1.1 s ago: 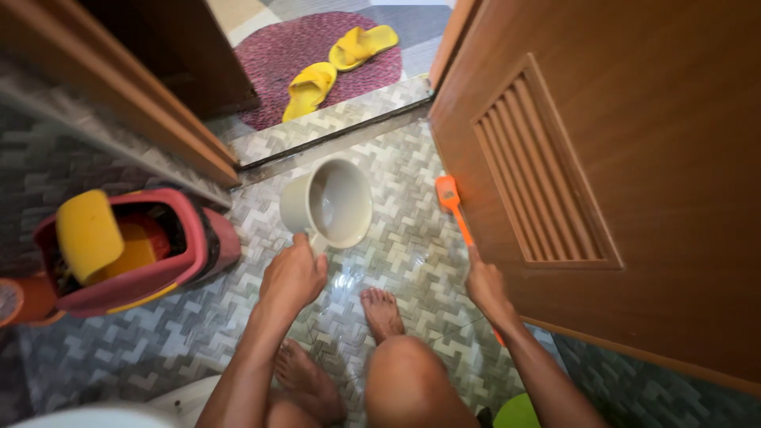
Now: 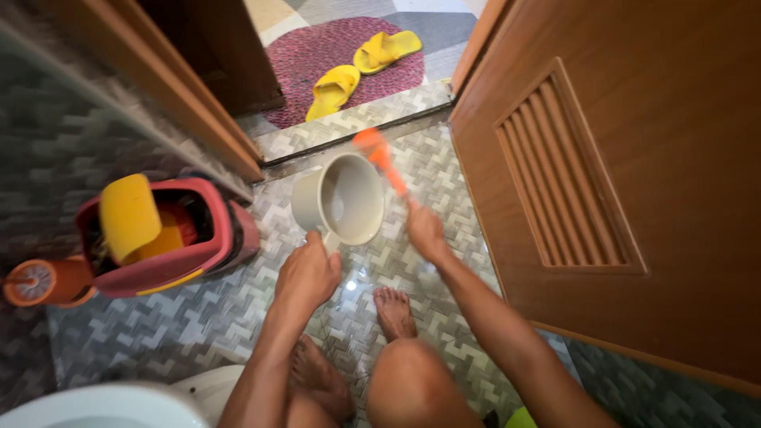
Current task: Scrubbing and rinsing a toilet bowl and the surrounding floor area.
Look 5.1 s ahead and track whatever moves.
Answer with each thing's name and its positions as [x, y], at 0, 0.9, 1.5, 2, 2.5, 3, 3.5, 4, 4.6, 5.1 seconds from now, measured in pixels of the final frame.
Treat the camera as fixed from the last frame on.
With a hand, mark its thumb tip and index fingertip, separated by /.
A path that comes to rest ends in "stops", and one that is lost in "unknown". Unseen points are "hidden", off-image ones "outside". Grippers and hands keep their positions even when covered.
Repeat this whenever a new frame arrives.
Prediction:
beige plastic water dipper: [340, 201] [329, 175] [344, 158] [331, 173] [284, 235] [272, 247] [267, 242] [306, 218] [488, 254] [590, 278]
orange long-handled scrub brush: [402, 193] [410, 194] [464, 167] [434, 187] [387, 212] [356, 216] [361, 231] [364, 242] [501, 335] [599, 362]
brown door with louvered vent: [618, 166] [618, 166] [618, 166] [618, 166] [618, 166] [618, 166] [618, 166] [618, 166] [618, 166] [719, 90]
left hand: [336, 253]/[317, 246] [327, 226]/[307, 225] [343, 208]/[325, 209] [332, 225]/[313, 225] [288, 290]/[268, 292] [274, 304]/[257, 306] [268, 302]/[256, 304] [331, 288]/[275, 252] [523, 327]/[504, 312] [633, 365]/[599, 343]
right hand: [411, 203]/[416, 219] [419, 213]/[418, 190] [458, 191]/[462, 173] [434, 209]/[437, 190] [407, 230]/[392, 213] [383, 226]/[367, 209] [381, 244]/[363, 229] [364, 232]/[359, 227] [531, 295]/[532, 271] outside

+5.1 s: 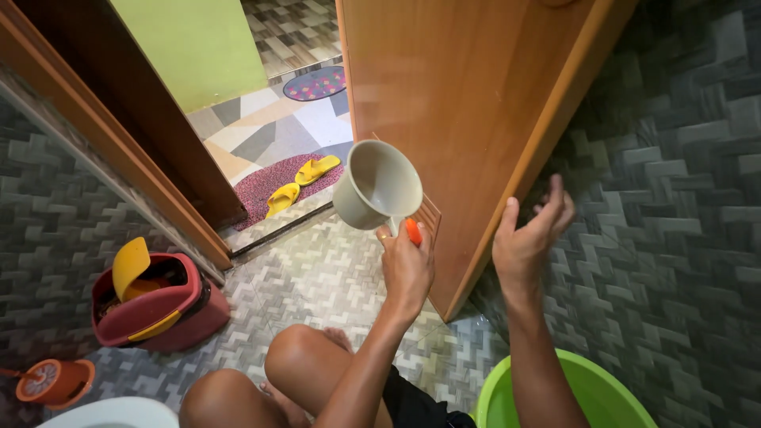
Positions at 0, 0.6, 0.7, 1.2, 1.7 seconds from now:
beige plastic water dipper: [378, 185] [255, 213] [212, 223] [119, 293] [260, 254]
orange long-handled scrub brush: [414, 234] [307, 268] [271, 274] [196, 335] [315, 313]
brown door with louvered vent: [464, 113] [388, 141] [361, 147] [276, 171] [283, 166]
left hand: [421, 225]/[415, 228] [309, 251]/[306, 258] [273, 261]/[268, 266] [191, 317]/[188, 320] [311, 302]/[294, 297]
right hand: [513, 202]/[547, 177] [365, 247]/[399, 221] [329, 250]/[360, 223] [246, 280]/[249, 265] [316, 302]/[310, 308]

